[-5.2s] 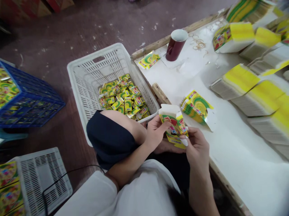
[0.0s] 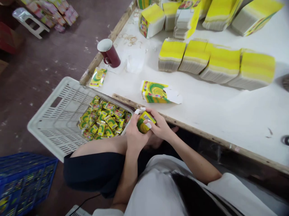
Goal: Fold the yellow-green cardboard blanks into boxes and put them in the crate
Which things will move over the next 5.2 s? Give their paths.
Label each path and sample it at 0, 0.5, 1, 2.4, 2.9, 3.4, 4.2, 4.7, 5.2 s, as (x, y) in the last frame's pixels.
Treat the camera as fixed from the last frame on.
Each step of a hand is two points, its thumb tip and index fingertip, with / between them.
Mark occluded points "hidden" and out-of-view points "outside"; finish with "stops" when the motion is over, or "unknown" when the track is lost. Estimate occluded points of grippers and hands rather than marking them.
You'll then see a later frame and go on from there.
yellow-green cardboard box blank: (159, 92) (156, 92) (157, 85) (145, 116) (149, 121) (151, 126) (146, 123) stops
left hand: (151, 126)/(139, 111) (103, 124)/(123, 116) (127, 119)/(135, 114) (146, 134)/(128, 119) (154, 130)/(140, 115) (152, 134)/(147, 121) (148, 131)/(141, 118) (146, 133)/(140, 119) (150, 131)/(143, 117)
right hand: (143, 122)/(141, 109) (163, 96)/(166, 93) (164, 100)/(166, 95) (155, 118)/(149, 119) (153, 116)/(148, 106) (146, 126)/(141, 120) (156, 124)/(146, 123) (157, 127)/(146, 126) (152, 125)/(148, 111)

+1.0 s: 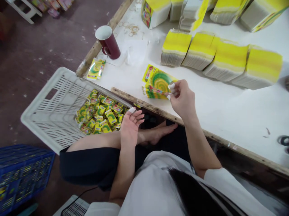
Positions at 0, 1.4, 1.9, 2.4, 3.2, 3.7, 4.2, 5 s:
yellow-green cardboard box blank: (159, 80) (145, 111) (150, 117) (151, 122) (146, 119) (146, 121) (147, 120) hidden
left hand: (127, 115)/(135, 109) (146, 130)/(128, 114) (153, 126)/(140, 110) (151, 130)/(147, 117) (148, 127)/(141, 114) (145, 129)/(140, 114) (149, 127)/(143, 113) (136, 117)/(132, 110)
right hand: (166, 95)/(168, 91) (156, 114)/(150, 115) (154, 112)/(149, 102) (146, 122)/(141, 116) (157, 121)/(146, 119) (157, 124)/(146, 122) (152, 121)/(149, 107) (167, 94)/(168, 91)

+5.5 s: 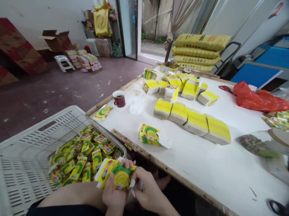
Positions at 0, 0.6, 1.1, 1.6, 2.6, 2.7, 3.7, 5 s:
yellow-green cardboard box blank: (116, 175) (133, 169) (147, 168) (148, 170) (142, 169) (137, 167) hidden hidden
yellow-green cardboard box blank: (153, 134) (153, 134) (153, 134) (153, 134) (153, 134) (153, 134) (125, 172) (138, 165)
left hand: (113, 170)/(122, 164) (125, 167)/(128, 166) (157, 190)/(144, 158) (154, 183)/(146, 165) (148, 180)/(141, 157) (146, 174)/(134, 155) (115, 175)/(130, 161) (145, 186)/(135, 158)
right hand: (133, 191)/(135, 187) (146, 169)/(143, 168) (152, 176)/(146, 178) (144, 168)/(140, 155) (146, 177)/(141, 161) (144, 176)/(144, 151) (139, 185)/(141, 181) (144, 171)/(141, 173)

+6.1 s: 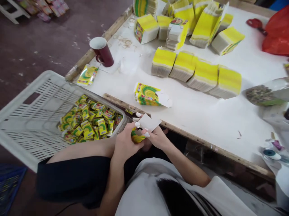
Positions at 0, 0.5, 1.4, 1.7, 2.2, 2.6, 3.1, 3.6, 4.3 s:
yellow-green cardboard box blank: (142, 130) (137, 125) hidden hidden hidden hidden hidden hidden hidden
yellow-green cardboard box blank: (151, 94) (151, 94) (148, 93) (149, 92) (119, 130) (119, 135) (130, 126) (141, 123) (139, 131)
left hand: (143, 138)/(138, 124) (142, 132)/(132, 120) (106, 124)/(111, 121) (117, 123)/(117, 120) (111, 130)/(118, 116) (109, 133)/(121, 126) (119, 127)/(118, 121) (146, 133)/(134, 117) (144, 136)/(134, 119)
right hand: (137, 131)/(133, 119) (145, 126)/(138, 118) (155, 99)/(157, 96) (154, 99)/(158, 96) (137, 133)/(139, 130) (128, 145)/(134, 137) (145, 125)/(142, 124) (145, 125)/(146, 112) (141, 132)/(132, 120)

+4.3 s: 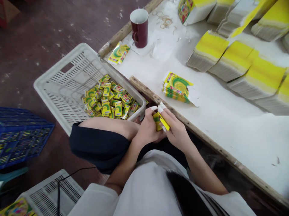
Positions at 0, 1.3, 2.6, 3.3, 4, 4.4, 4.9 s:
yellow-green cardboard box blank: (180, 87) (181, 85) (167, 116) (171, 123) (162, 117) (164, 118) hidden
left hand: (162, 128)/(158, 109) (140, 107)/(141, 106) (171, 136)/(158, 105) (170, 131)/(167, 114) (166, 127)/(159, 111) (166, 127)/(158, 109) (140, 109)/(140, 105)
right hand: (164, 123)/(158, 108) (183, 95)/(191, 93) (177, 122)/(169, 124) (165, 117)/(158, 110) (171, 121)/(163, 112) (166, 125)/(172, 104) (182, 94)/(189, 92)

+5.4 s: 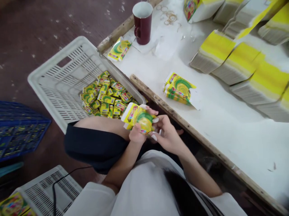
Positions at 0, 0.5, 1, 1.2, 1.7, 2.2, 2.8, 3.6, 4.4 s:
yellow-green cardboard box blank: (139, 119) (156, 117) (167, 119) (166, 120) (161, 119) (163, 122) (162, 121) hidden hidden
yellow-green cardboard box blank: (182, 88) (182, 88) (182, 88) (182, 88) (182, 88) (182, 88) (182, 88) (182, 86) (137, 121)
left hand: (138, 122)/(149, 110) (146, 115)/(149, 110) (171, 134)/(163, 111) (168, 131)/(161, 112) (162, 130)/(157, 113) (163, 130)/(159, 111) (165, 131)/(161, 113) (131, 106)/(130, 104) (131, 121)/(141, 115)
right hand: (151, 131)/(156, 122) (176, 121)/(171, 118) (174, 125)/(187, 108) (173, 119)/(168, 112) (165, 123)/(161, 115) (168, 125)/(161, 111) (169, 126)/(162, 120) (187, 96)/(192, 94) (146, 137)/(150, 121)

